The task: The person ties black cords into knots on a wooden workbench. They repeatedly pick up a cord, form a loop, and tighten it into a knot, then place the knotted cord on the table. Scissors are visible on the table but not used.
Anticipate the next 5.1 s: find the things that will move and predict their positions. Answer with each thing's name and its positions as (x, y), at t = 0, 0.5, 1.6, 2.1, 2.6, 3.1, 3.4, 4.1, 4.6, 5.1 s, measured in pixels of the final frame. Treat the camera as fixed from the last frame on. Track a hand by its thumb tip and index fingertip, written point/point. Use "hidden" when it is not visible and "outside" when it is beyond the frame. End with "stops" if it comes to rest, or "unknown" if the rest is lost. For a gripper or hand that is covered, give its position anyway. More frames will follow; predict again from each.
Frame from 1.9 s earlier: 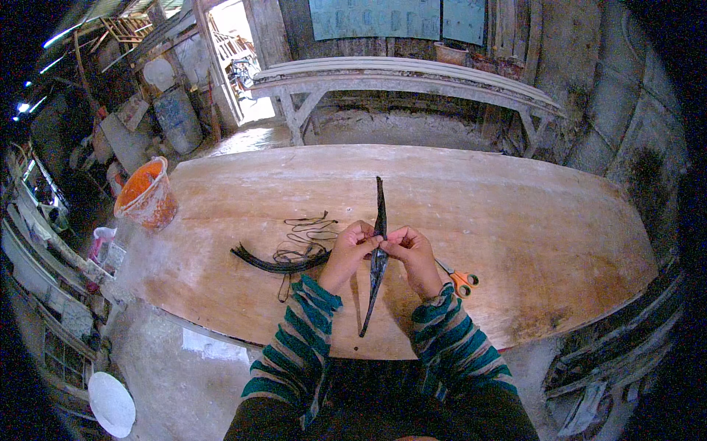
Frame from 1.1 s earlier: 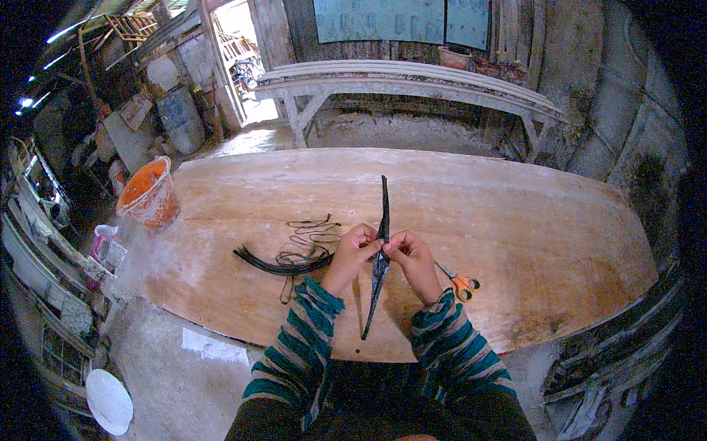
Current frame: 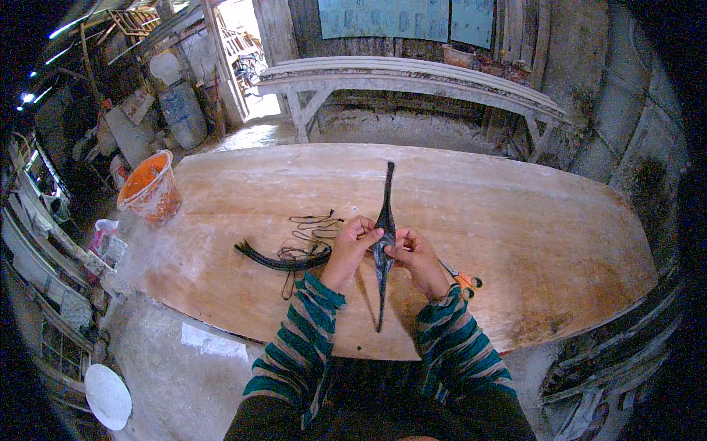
wide black plastic cord: (384, 245) (392, 239) (389, 230) stops
left hand: (381, 230)/(377, 228) (388, 239)/(386, 226) (383, 238)/(385, 223) (387, 242)/(388, 222) (382, 238)/(384, 221) (380, 235)/(382, 219) (378, 233)/(381, 216) (380, 234)/(377, 212) (388, 242)/(377, 207) (382, 243)/(372, 207)
right hand: (388, 248)/(390, 237) (396, 240)/(403, 231) (399, 241)/(403, 227) (393, 247)/(399, 227) (399, 244)/(405, 225) (397, 244)/(406, 221) (393, 250)/(403, 221) (390, 250)/(402, 222) (393, 246)/(406, 219) (397, 241)/(408, 219)

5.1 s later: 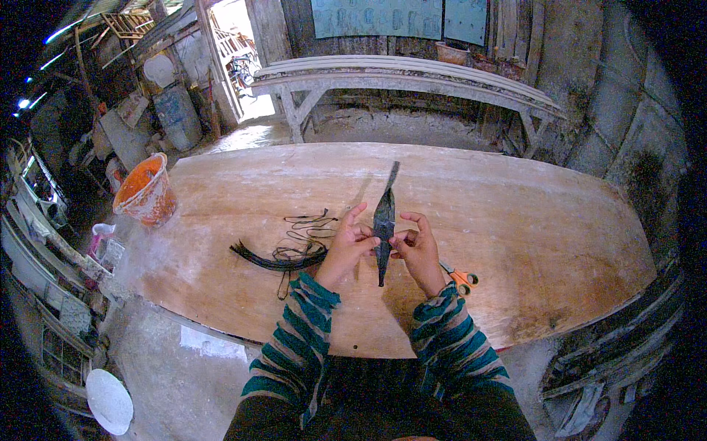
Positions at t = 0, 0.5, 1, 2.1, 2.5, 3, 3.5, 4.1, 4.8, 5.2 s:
wide black plastic cord: (384, 224) (369, 223) (370, 232) (382, 244) (381, 248) (383, 246) (376, 239) (362, 227) (282, 219) (369, 231)
thin black cord strip: hidden hidden hidden hidden hidden hidden hidden hidden (429, 237) (409, 259)
left hand: (377, 241)/(366, 205) (371, 227)/(374, 225) (370, 228)/(373, 228) (384, 243)/(383, 238) (384, 245)/(383, 239) (385, 244)/(387, 241) (378, 234)/(381, 234) (356, 217)/(358, 215) (269, 206)/(275, 208) (370, 229)/(373, 227)
right hand: (391, 239)/(403, 216) (382, 254)/(388, 228) (378, 252)/(379, 237) (391, 243)/(390, 244) (391, 245)/(391, 243) (389, 245)/(391, 245) (387, 243)/(386, 244) (400, 240)/(405, 242) (421, 230)/(426, 235) (402, 236)/(407, 238)

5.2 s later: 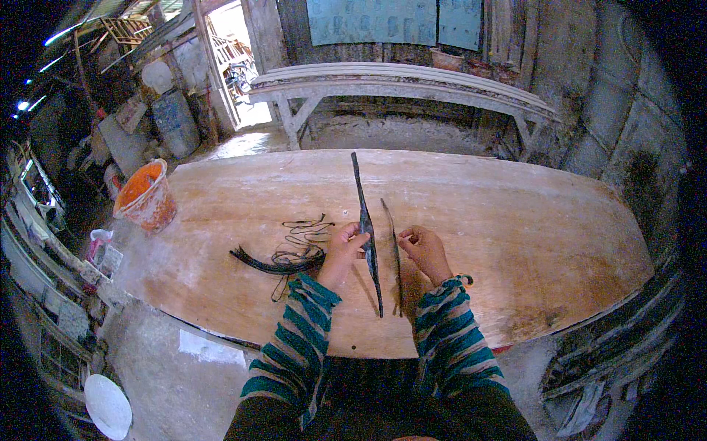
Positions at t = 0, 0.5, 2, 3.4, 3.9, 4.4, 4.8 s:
wide black plastic cord: (366, 234) (379, 239) (258, 225) (385, 239) (387, 243) (378, 238) (287, 229)
thin black cord strip: hidden hidden (411, 242) (392, 258) stops
left hand: (366, 232)/(369, 231) (379, 241)/(381, 231) (242, 212)/(241, 196) (382, 244)/(382, 244) (383, 249)/(383, 248) (371, 240)/(377, 237) (265, 211)/(269, 209)
right hand: (398, 239)/(403, 241) (385, 244)/(385, 249) (419, 249)/(424, 247) (389, 243)/(390, 244) (390, 247)/(391, 248) (399, 245)/(405, 246) (446, 230)/(449, 232)

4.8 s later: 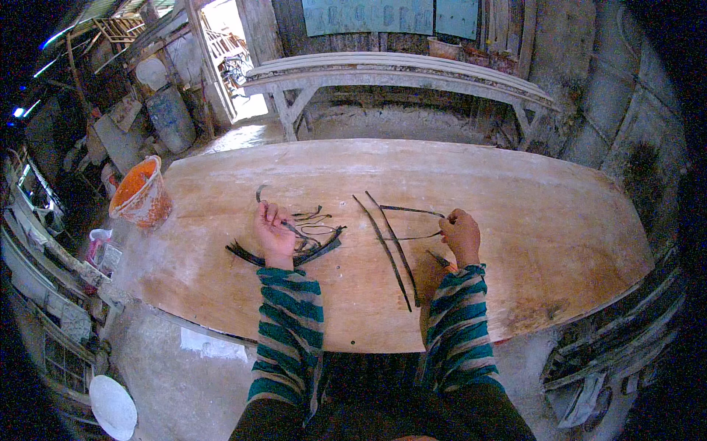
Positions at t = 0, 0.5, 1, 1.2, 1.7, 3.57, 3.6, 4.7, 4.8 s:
wide black plastic cord: (283, 223) (336, 214) (361, 228) (360, 223) (352, 215) (378, 220) (378, 219) (345, 209) (345, 208)
thin black cord strip: (442, 220) (402, 236) (362, 252) stops
left hand: (260, 205)/(263, 203) (332, 217)/(334, 215) (357, 226)/(361, 226) (354, 221)/(359, 221) (346, 213)/(349, 209) (371, 234)/(372, 232) (372, 233)/(372, 231) (362, 221)/(364, 223) (363, 221)/(365, 224)
right hand: (446, 221)/(449, 223) (411, 232)/(416, 233) (446, 198)/(400, 205) (447, 195)/(405, 206) (421, 214)/(410, 204) (382, 242)/(384, 239) (383, 241)/(384, 239) (376, 239)/(379, 234) (378, 240)/(379, 235)

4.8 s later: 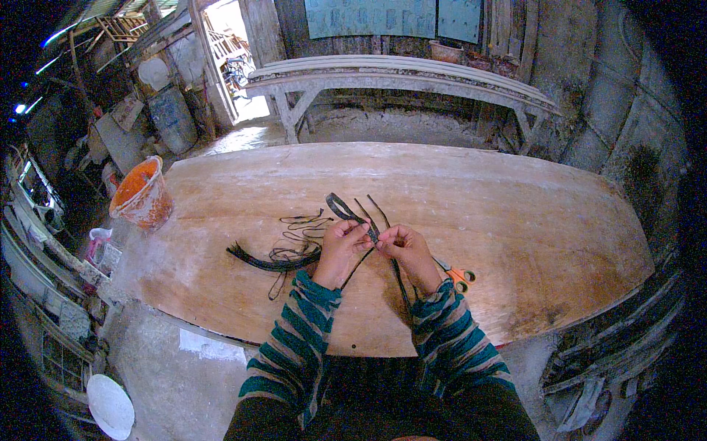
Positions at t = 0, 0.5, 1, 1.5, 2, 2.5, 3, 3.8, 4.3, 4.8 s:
wide black plastic cord: (347, 212) (357, 206) (347, 207) (344, 209) (352, 211) (362, 227) (343, 214) (380, 215) (381, 201) (385, 203)
left hand: (364, 225)/(367, 227) (372, 231)/(374, 232) (368, 228)/(372, 228) (371, 230)/(376, 229) (377, 237)/(378, 237) (388, 246)/(386, 245) (375, 233)/(374, 232) (383, 241)/(372, 237) (376, 236)/(371, 233) (374, 236)/(372, 229)

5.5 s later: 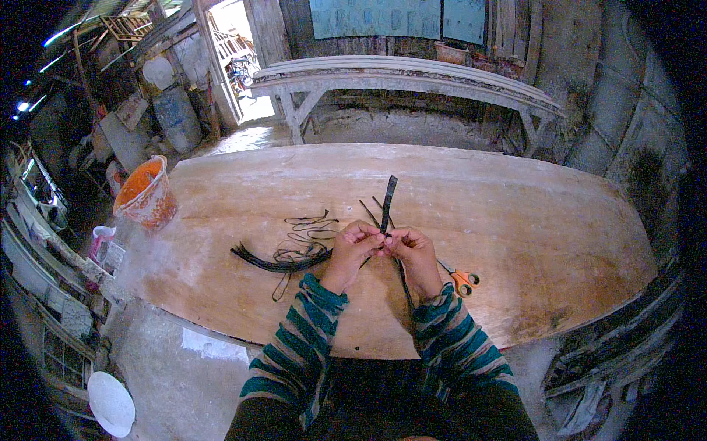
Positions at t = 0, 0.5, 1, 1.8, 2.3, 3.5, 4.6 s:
wide black plastic cord: (388, 203) (409, 209) (417, 224) (389, 239) stops

